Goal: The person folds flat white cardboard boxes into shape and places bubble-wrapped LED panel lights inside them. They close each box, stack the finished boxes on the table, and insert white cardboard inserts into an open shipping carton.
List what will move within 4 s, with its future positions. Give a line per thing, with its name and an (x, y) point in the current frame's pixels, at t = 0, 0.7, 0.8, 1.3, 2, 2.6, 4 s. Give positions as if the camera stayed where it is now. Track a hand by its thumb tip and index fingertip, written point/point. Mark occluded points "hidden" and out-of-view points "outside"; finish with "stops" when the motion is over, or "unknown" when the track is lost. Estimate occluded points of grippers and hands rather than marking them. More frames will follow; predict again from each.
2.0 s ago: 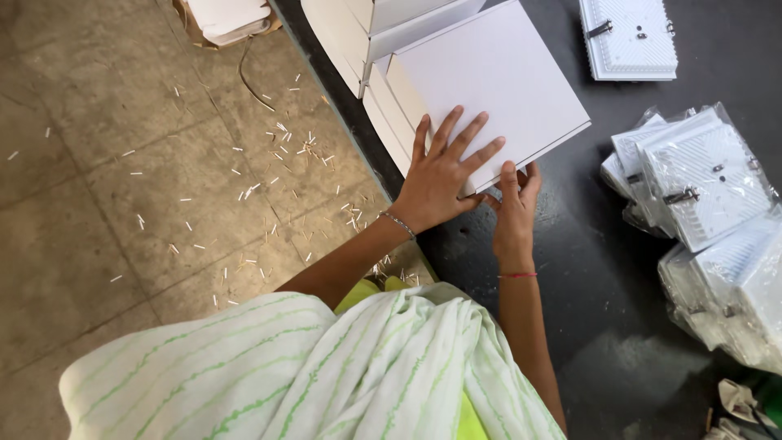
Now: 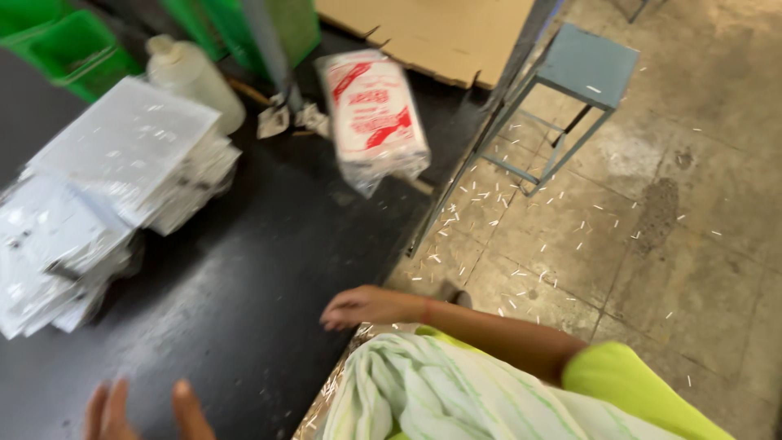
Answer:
white cardboard box: hidden hidden hidden hidden hidden outside (443, 15)
white cardboard box: hidden hidden hidden hidden outside outside (487, 7)
left hand: (202, 362)/(162, 355) (597, 136)/(591, 125) (596, 110)/(591, 100) (526, 9)/outside (642, 29)/(638, 37) outside (425, 29)/(404, 48)
right hand: (336, 315)/(328, 321) (583, 213)/(569, 216) (589, 197)/(573, 201) (609, 82)/(598, 86) outside outside outside

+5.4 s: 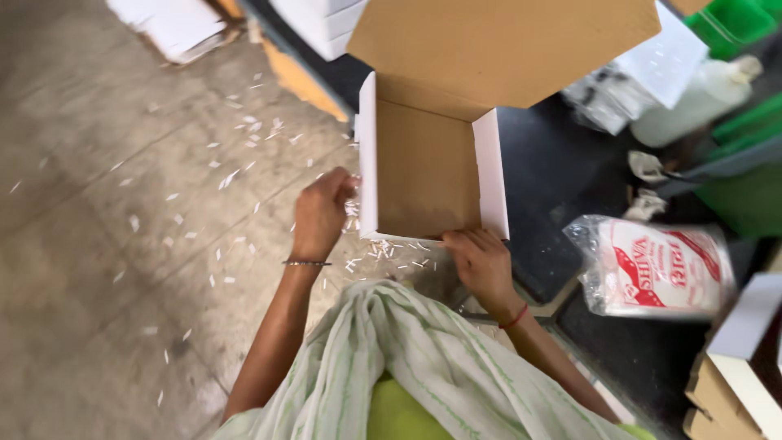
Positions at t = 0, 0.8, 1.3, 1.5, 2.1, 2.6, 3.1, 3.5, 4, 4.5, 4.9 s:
white cardboard box: (430, 165) (425, 79) (422, 64) (423, 70) (499, 134) (505, 134) (507, 128) (505, 133) (554, 80) (563, 82) (566, 76)
plastic-wrapped LED panel light: (662, 55) (639, 12) (580, 67) (562, 83) (503, 138) (500, 144) (500, 144) hidden hidden hidden hidden
left hand: (341, 184)/(346, 185) (373, 107)/(385, 68) (383, 90)/(381, 63) (387, 89)/(384, 69) (455, 143)/(458, 122) (521, 30)/(512, 5) (471, 109)/(500, 80) (416, 183)/(450, 140) (519, 47)/outside outside outside
right hand: (455, 245)/(449, 240) (587, 47)/(618, 23) unknown

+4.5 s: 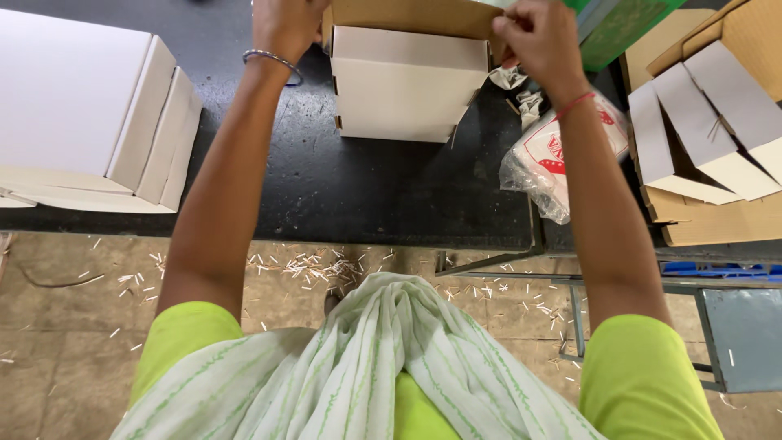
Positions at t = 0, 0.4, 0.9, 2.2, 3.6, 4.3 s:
white cardboard box: (409, 83) (414, 81) (411, 90) (86, 89) hidden (80, 98)
white cardboard box: (743, 98) (743, 98) (743, 98) hidden (741, 110) (604, 156)
left hand: outside outside/(331, 2) (345, 75)/(333, 61) (153, 125)/(104, 76) (342, 159)/(330, 146) (501, 201)/(482, 166)
right hand: (498, 22)/(502, 28) (494, 31)/(499, 20) (484, 86)/(493, 81) (229, 87)/(232, 83) (745, 120)/outside (578, 224)/(594, 223)

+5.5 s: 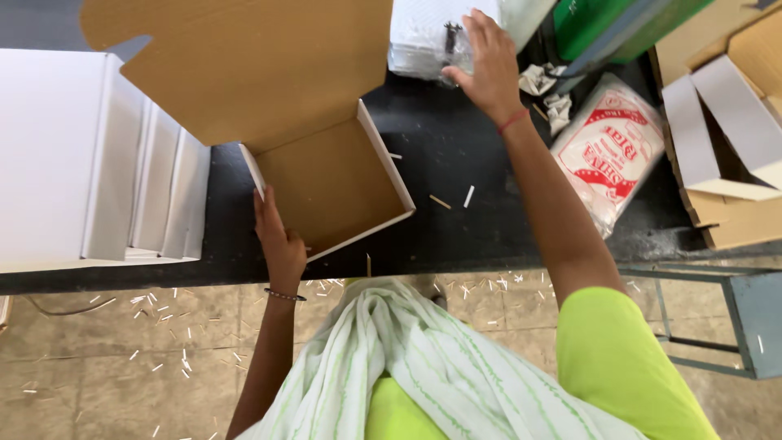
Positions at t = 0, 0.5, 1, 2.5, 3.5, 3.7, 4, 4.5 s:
white cardboard box: (328, 183) (328, 181) (390, 177) (442, 185) (442, 182) (449, 174) (458, 106) (454, 105)
plastic-wrapped LED panel light: (440, 31) (442, 20) (476, 163) (442, 188) hidden hidden hidden hidden
left hand: (287, 232)/(270, 188) (286, 209)/(255, 188) (338, 193)/(322, 173) (391, 80)/(368, 51) (393, 248)/(391, 204) (384, 198)/(354, 134) (389, 80)/(371, 59) (376, 19)/(367, 20)
right hand: (445, 64)/(464, 17) (465, 63)/(470, 34) (526, 192)/(520, 144) (524, 78)/(543, 59) (496, 247)/(498, 202) (532, 192)/(537, 152) (541, 85)/(554, 56) (557, 40)/(557, 28)

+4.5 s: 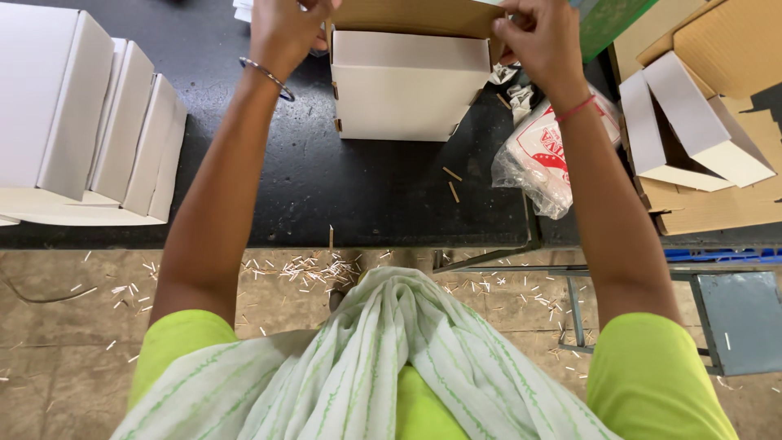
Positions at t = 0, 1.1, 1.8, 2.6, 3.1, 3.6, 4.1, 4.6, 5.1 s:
white cardboard box: (409, 83) (409, 77) (409, 78) hidden hidden (431, 98) (380, 170) (124, 70) outside
left hand: outside (333, 1)/(322, 14) (339, 28)/(328, 5) unknown
right hand: (499, 22)/(500, 12) (500, 38)/(498, 19) (498, 38)/(497, 19) (450, 137)/(467, 120) (452, 167)/(467, 150) (329, 271)/(318, 275) (442, 191)/(431, 188) (224, 74)/(201, 72) outside

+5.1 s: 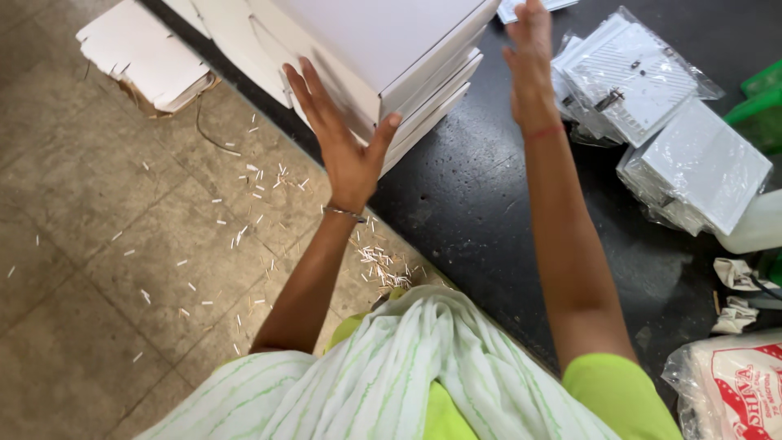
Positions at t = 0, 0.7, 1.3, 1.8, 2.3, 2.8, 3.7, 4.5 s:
white cardboard box: (385, 37) (394, 33) (397, 25) stops
white cardboard box: outside outside outside outside outside outside (490, 242) (489, 230)
left hand: (396, 116)/(302, 66) (410, 91)/(334, 59) (402, 138)/(339, 107) (373, 142)/(307, 112) unknown
right hand: (532, 3)/outside outside (477, 46)/(457, 50) (462, 153)/(457, 148) outside outside (658, 210)/(675, 198) unknown

